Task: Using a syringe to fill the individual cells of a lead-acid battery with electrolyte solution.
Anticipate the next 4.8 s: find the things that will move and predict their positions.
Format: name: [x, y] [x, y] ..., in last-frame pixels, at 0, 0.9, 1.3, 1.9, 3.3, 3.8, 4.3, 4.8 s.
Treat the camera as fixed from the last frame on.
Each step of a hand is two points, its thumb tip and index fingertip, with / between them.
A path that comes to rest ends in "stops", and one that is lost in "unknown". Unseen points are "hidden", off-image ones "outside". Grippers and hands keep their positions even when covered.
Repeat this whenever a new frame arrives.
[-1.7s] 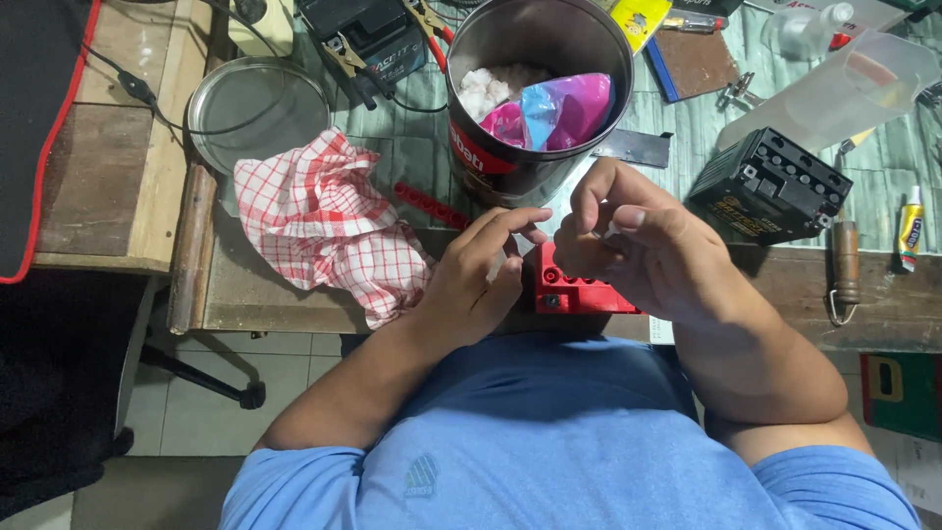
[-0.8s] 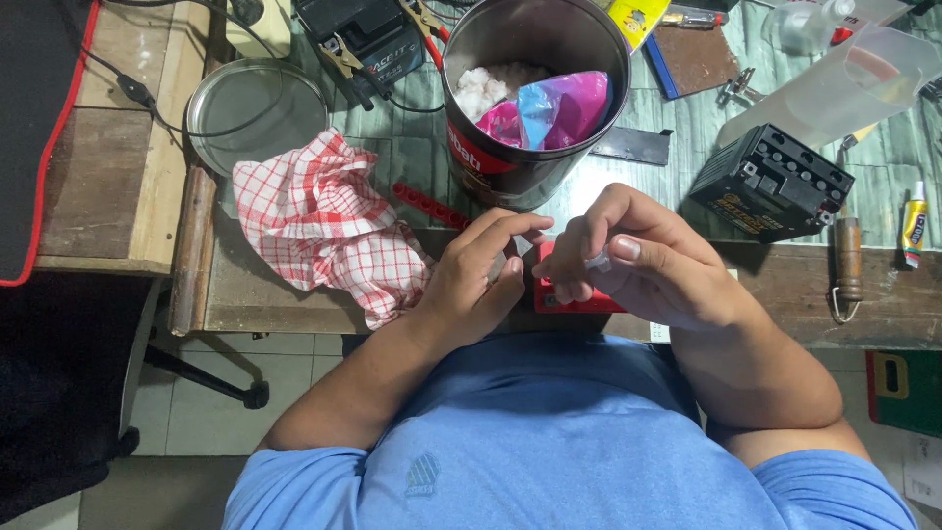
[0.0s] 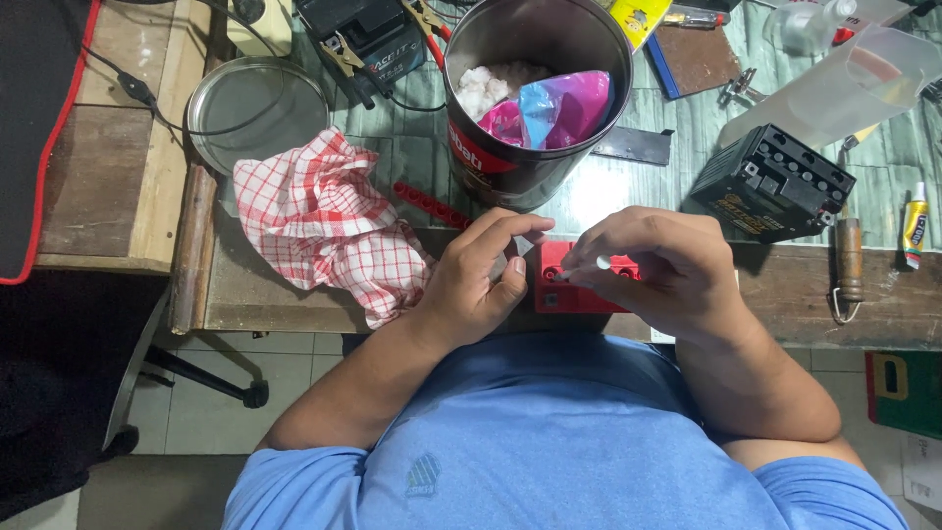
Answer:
left hand: [519, 260]/[551, 221] [530, 266]/[551, 230] [561, 288]/[573, 264] [563, 289]/[567, 271] stops
right hand: [591, 277]/[586, 262] [578, 287]/[571, 264] [579, 287]/[573, 258] [608, 288]/[619, 267] [644, 284]/[719, 250] [650, 275]/[737, 252] [687, 287]/[709, 203] [596, 311]/[577, 235]

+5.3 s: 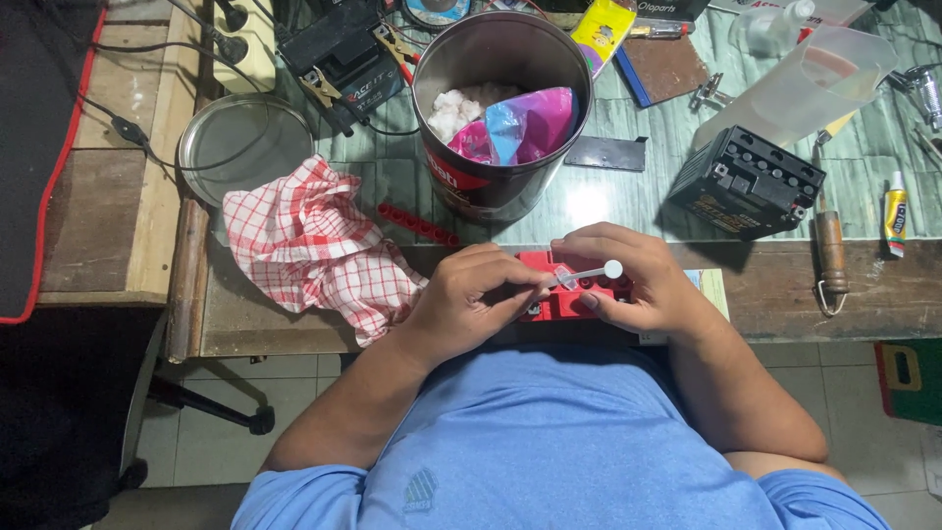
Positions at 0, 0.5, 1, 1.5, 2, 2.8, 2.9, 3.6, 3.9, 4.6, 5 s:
clear plastic syringe: [574, 277] [578, 276] [579, 278] [577, 277] [579, 278] [574, 273] [573, 274] [701, 113] outside [580, 14] [720, 152]
left hand: [540, 296]/[550, 281] [542, 294]/[549, 282] [543, 296]/[551, 286] [541, 293]/[550, 283] [541, 293]/[550, 285] [550, 308]/[551, 267] [547, 318]/[540, 256] [528, 306]/[501, 243] [531, 301]/[510, 251] [534, 304]/[517, 251] [506, 295]/[516, 253]
right hand: [578, 300]/[554, 252] [567, 308]/[575, 231] [573, 307]/[576, 218] [569, 313]/[572, 214] [568, 312]/[575, 213] [569, 295]/[610, 221] [582, 307]/[600, 237] [691, 135]/[908, 74] outside outside [729, 151]/[784, 114]

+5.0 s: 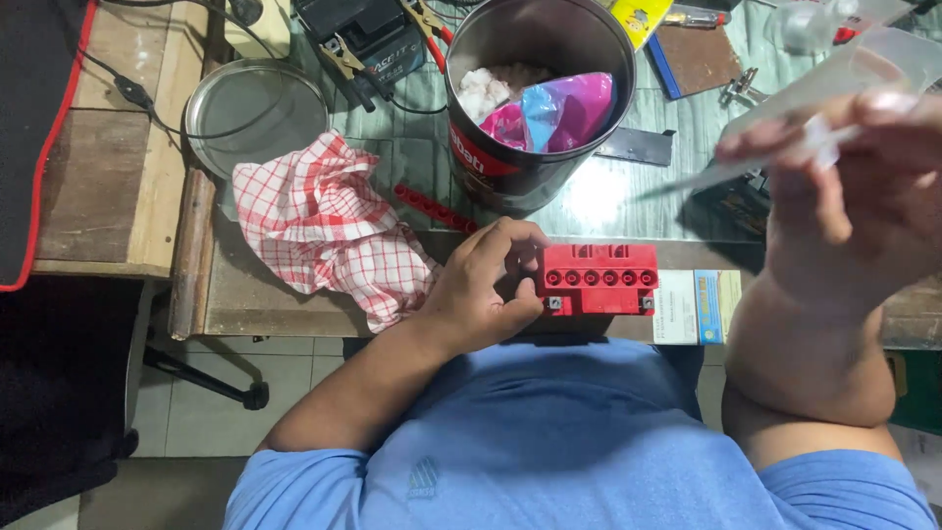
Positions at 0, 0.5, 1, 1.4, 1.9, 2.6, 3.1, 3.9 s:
clear plastic syringe: [780, 152] [623, 267] [605, 281] [603, 279] [605, 282] [603, 276] [602, 277] [625, 270]
left hand: [529, 288]/[542, 245] [530, 277]/[544, 247] [548, 266]/[553, 255] [550, 266]/[552, 257] [557, 277]/[559, 262] [585, 289]/[591, 264] [586, 290]/[589, 276] [586, 285]/[589, 275]
right hand: [789, 151]/[860, 116] [639, 263]/[650, 244] [615, 290]/[614, 274] [618, 283]/[609, 265] [610, 291]/[599, 271] [623, 285]/[619, 265] [613, 292]/[638, 267] [660, 271]/[709, 243]

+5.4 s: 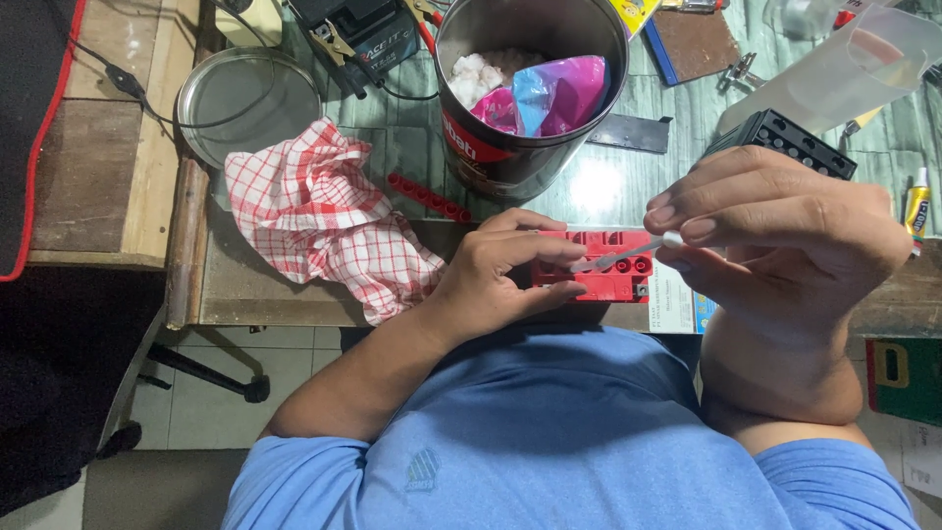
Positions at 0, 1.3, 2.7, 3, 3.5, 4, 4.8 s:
clear plastic syringe: [615, 258] [637, 239] [624, 249] [626, 252] [624, 247] [596, 253] [598, 254]
left hand: [577, 290]/[578, 251] [574, 304]/[566, 211] [575, 306]/[573, 216] stops
right hand: [650, 244]/[692, 230] [609, 255]/[623, 226] [606, 268]/[605, 246] [606, 283]/[744, 210] [622, 259]/[735, 232] [609, 256]/[620, 241] [590, 267]/[615, 245]

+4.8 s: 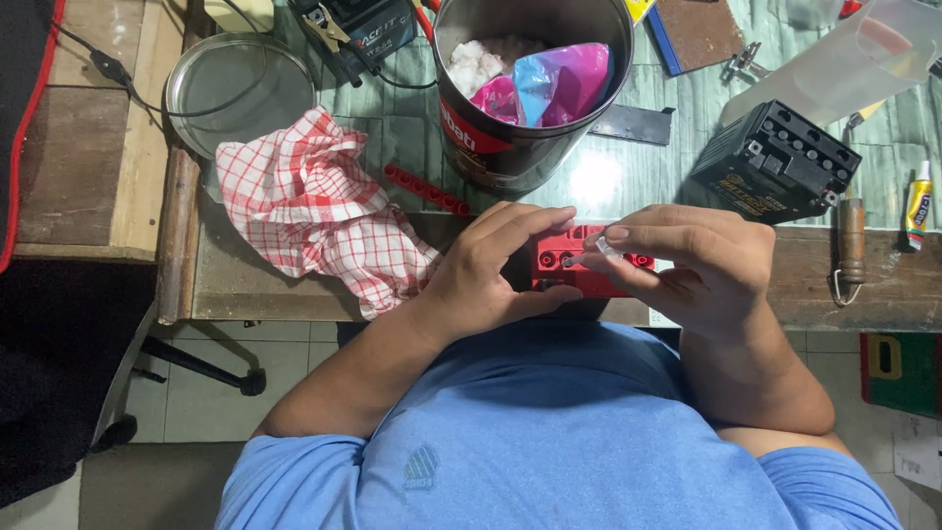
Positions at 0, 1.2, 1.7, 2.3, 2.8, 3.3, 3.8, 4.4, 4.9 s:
clear plastic syringe: [601, 249] [602, 306] [603, 315] [595, 319] [594, 319] [598, 318] [598, 295] [591, 242] [591, 243]
left hand: [577, 296]/[570, 215] [581, 310]/[586, 234] [575, 311]/[589, 244] [577, 315]/[590, 242] [573, 313]/[588, 243] [573, 312]/[589, 240] [576, 308]/[580, 228] [568, 294]/[563, 205] [586, 300]/[578, 204]
right hand: [593, 262]/[618, 239] [603, 323]/[605, 305] [617, 332]/[612, 326] [597, 331]/[599, 325] [595, 326]/[597, 327] [597, 327]/[606, 324] [610, 330]/[624, 319] [597, 257]/[623, 197] [618, 260]/[606, 236]

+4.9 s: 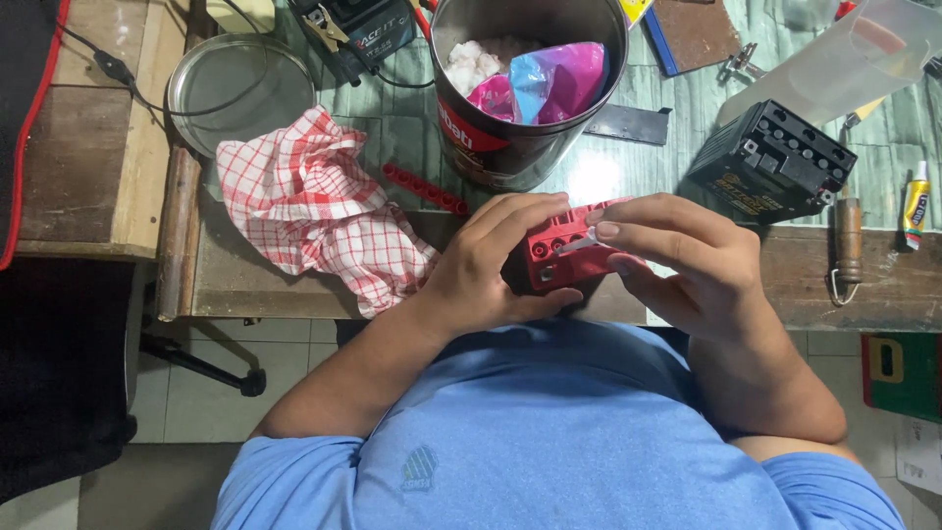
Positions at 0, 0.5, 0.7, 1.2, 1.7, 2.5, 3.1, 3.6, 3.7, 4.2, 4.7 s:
clear plastic syringe: [587, 241] [593, 240] [608, 243] [631, 240] [602, 242] [584, 250] [584, 235] [581, 239] [582, 237] [572, 243] [570, 242]
left hand: [583, 298]/[574, 204] [577, 298]/[568, 205] [574, 296]/[563, 201] [572, 294]/[561, 206] [573, 299]/[562, 207] [566, 296]/[567, 205] [565, 289]/[561, 206] stops
right hand: [614, 259]/[601, 234] [589, 250]/[617, 207] [615, 251]/[652, 208] [633, 244]/[683, 211] [608, 247]/[648, 215] [583, 258]/[602, 232] [581, 240]/[620, 215] [570, 253]/[607, 224] [576, 240]/[615, 215] [564, 254]/[596, 229] [562, 248]/[590, 227]

